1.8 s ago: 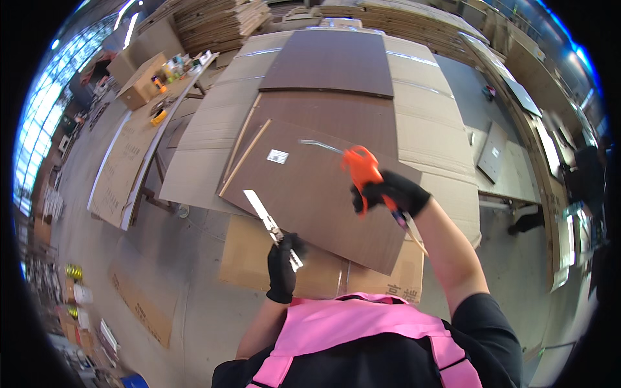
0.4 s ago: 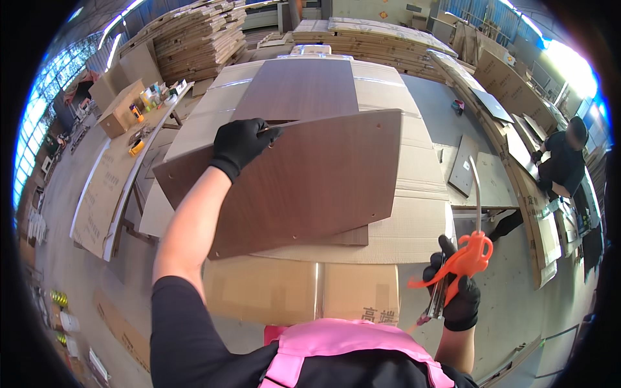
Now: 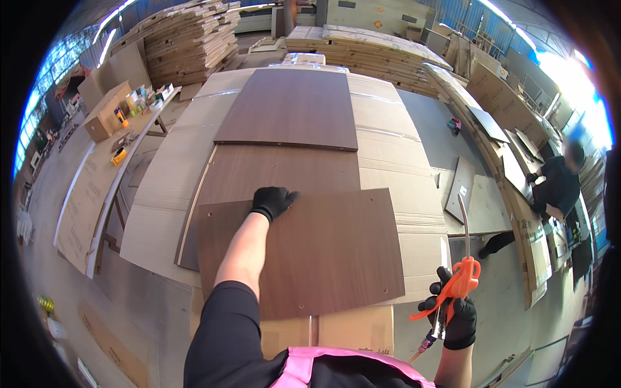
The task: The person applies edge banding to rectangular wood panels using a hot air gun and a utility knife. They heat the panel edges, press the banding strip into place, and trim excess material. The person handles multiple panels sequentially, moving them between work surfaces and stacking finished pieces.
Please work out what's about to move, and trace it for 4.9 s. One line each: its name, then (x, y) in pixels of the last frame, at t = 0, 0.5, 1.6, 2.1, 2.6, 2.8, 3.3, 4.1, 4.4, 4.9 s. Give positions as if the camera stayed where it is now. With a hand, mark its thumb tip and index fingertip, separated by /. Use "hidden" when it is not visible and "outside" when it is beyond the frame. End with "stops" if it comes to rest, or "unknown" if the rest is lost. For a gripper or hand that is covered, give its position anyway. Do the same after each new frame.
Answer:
orange air blow gun: (463, 278) (371, 246) (380, 320) (411, 320) (436, 293) (428, 292) (421, 287) (388, 292) (378, 293) (462, 281)
long-bladed utility knife: (440, 315) (386, 225) (393, 306) (419, 304) (438, 273) (429, 269) (422, 265) (393, 280) (378, 269) (446, 311)
wide brown wood panel: (303, 252) (296, 260) (296, 260) (299, 259) (270, 217) (269, 195) (277, 182) (278, 176) stops
left hand: (294, 194)/(281, 198) (265, 302)/(265, 288) (257, 320)/(269, 322) (304, 304)/(316, 304) (256, 245)/(264, 246) (256, 221)/(261, 222) (269, 208)/(274, 211) (282, 229)/(286, 244) (316, 296)/(321, 299) (346, 296)/(351, 295)
right hand: (462, 302)/(442, 270) (371, 264)/(371, 239) (393, 344)/(398, 331) (427, 339)/(434, 327) (431, 320)/(426, 307) (423, 316)/(419, 305) (416, 310)/(411, 301) (384, 317)/(381, 308) (369, 321)/(363, 311) (456, 291)/(446, 280)

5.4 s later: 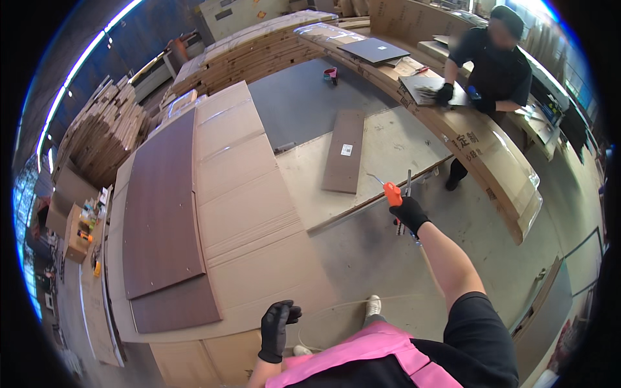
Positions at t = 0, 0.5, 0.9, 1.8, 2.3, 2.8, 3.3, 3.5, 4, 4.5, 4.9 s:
orange air blow gun: (393, 194) (417, 186) (424, 158) (370, 126) (398, 131) (391, 133) (384, 133) (382, 121) (384, 128) (390, 136) (393, 124)
long-bladed utility knife: (406, 197) (411, 217) (418, 187) (357, 140) (276, 171) (287, 163) stops
narrow brown wood panel: (344, 150) (344, 150) (344, 150) (344, 150) (344, 150) (341, 148) (345, 147) (347, 147) (347, 151) (342, 153) (323, 132)
left hand: (283, 307)/(289, 303) (345, 246)/(349, 245) (341, 200)/(337, 197) (350, 147)/(358, 150) (279, 172)/(273, 174) (337, 178)/(330, 156) (338, 169)/(332, 157) (340, 168)/(333, 157) (345, 168)/(334, 158) (355, 184)/(333, 166) (315, 163)/(311, 161)
right hand: (391, 209)/(394, 212) (410, 199)/(403, 198) (418, 174)/(415, 171) (367, 142)/(360, 144) (395, 146)/(389, 149) (391, 148)/(383, 149) (385, 149)/(379, 150) (383, 139)/(381, 140) (397, 146)/(396, 146) (401, 155)/(401, 156) (398, 142)/(395, 143)

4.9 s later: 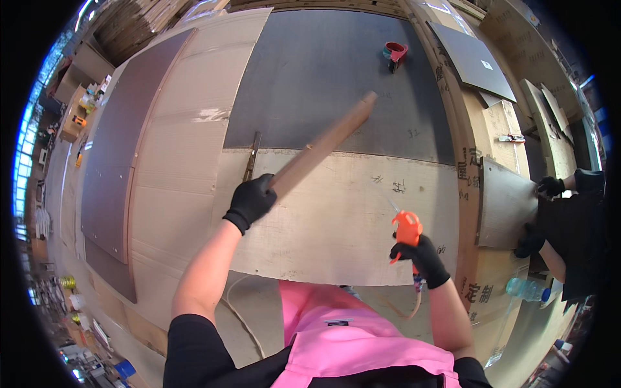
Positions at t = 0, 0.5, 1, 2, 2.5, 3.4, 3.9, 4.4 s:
orange air blow gun: (408, 230) (386, 180) (401, 198) stops
long-bladed utility knife: (252, 158) (252, 158) (252, 158) (325, 196) (346, 256) (337, 294) (229, 331) (238, 335)
narrow brown wood panel: (318, 148) (315, 200) (316, 199) (317, 189) (320, 201) (239, 254) (136, 282) (171, 287)
left hand: (275, 197)/(276, 187) (285, 236)/(288, 227) (283, 223)/(279, 231) (331, 226)/(329, 224) (299, 259)/(288, 242) (230, 322)/(237, 316) (148, 332)/(150, 321) (163, 343)/(173, 341)
right hand: (398, 245)/(395, 239) (384, 202)/(386, 196) (401, 213)/(407, 207) (331, 212)/(320, 214) (344, 268)/(340, 261) (333, 305)/(324, 295) (226, 352)/(219, 340) (225, 357)/(218, 349)

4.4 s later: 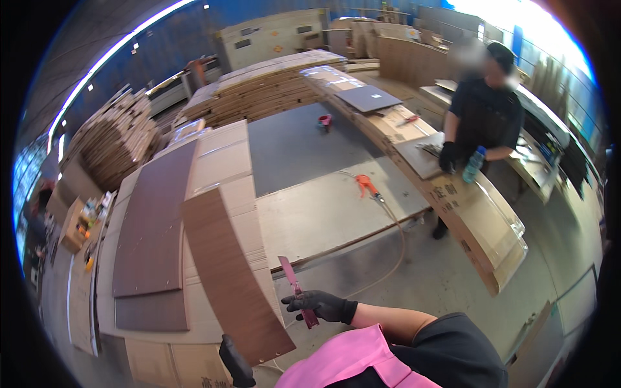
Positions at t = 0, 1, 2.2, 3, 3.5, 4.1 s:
long-bladed utility knife: (298, 293) (450, 267) (358, 300) outside outside (116, 318)
narrow brown wood panel: (231, 279) (447, 244) hidden hidden hidden hidden
left hand: (225, 338)/(236, 336) (404, 257)/(408, 254) outside outside outside (98, 364)/(100, 364)
right hand: (294, 298)/(285, 303) (444, 267)/(440, 265) (355, 325)/(350, 325) outside unknown

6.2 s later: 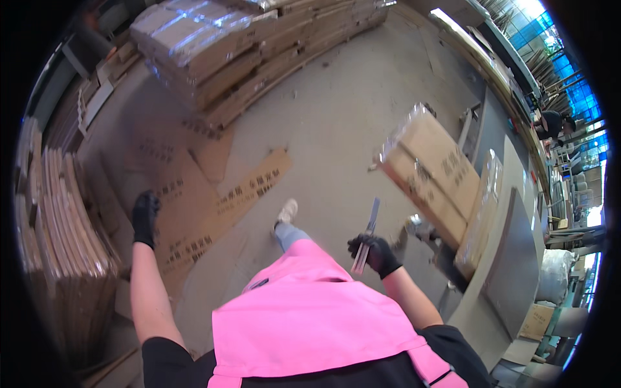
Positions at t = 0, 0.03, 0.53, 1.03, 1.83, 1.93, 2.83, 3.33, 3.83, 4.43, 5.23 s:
long-bladed utility knife: (368, 236) (364, 225) (374, 64) (406, 71) (374, 105) (370, 107) (372, 110) (371, 59) (387, 65) (412, 75) (415, 67)
white marker pen: hidden hidden (374, 168) (374, 168) (374, 168) (374, 168) (364, 134) (405, 104) (411, 73) (369, 66) (435, 47)
left hand: (157, 207)/(160, 206) (159, 191)/(162, 190) (276, 86)/(276, 91) (396, 68)/(391, 74) (373, 103)/(368, 107) (369, 106)/(363, 109) (371, 110)/(366, 112) (373, 60)/(370, 65) (387, 45)/(385, 48) (401, 70)/(396, 74) (399, 54)/(390, 57)
right hand: (364, 236)/(356, 238) (362, 224)/(353, 226) (374, 63)/(359, 66) (405, 71)/(395, 69) (360, 161)/(357, 164) (354, 169)/(351, 173) (345, 139)/(341, 137) (389, 108)/(387, 112) (397, 77)/(394, 81) (353, 81)/(352, 86) (411, 61)/(409, 68)

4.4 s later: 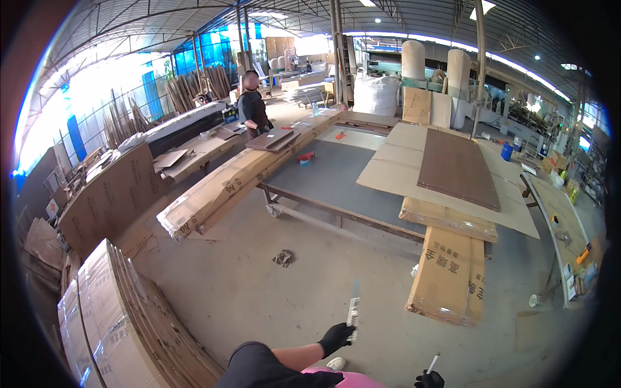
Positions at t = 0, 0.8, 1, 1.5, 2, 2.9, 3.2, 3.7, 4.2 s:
long-bladed utility knife: (353, 311) (451, 324) (465, 324) (507, 366) (540, 376) (577, 283) (578, 271) hidden hidden
white marker pen: (433, 365) (421, 307) (444, 298) (513, 337) (549, 353) (579, 275) (582, 260) hidden hidden
left hand: (354, 326)/(355, 331) (433, 344)/(427, 351) (433, 345)/(430, 350) (474, 354)/(474, 356) (518, 355)/(520, 355) (569, 284)/(567, 287) (561, 262)/(560, 264) (553, 250)/(551, 251) (545, 214)/(543, 215)
right hand: (424, 372)/(423, 371) (429, 329)/(422, 329) (454, 319)/(445, 318) (507, 356)/(506, 349) (537, 372)/(537, 368) (574, 282)/(570, 282) (576, 270)/(574, 271) (560, 282)/(561, 282) (567, 252)/(569, 253)

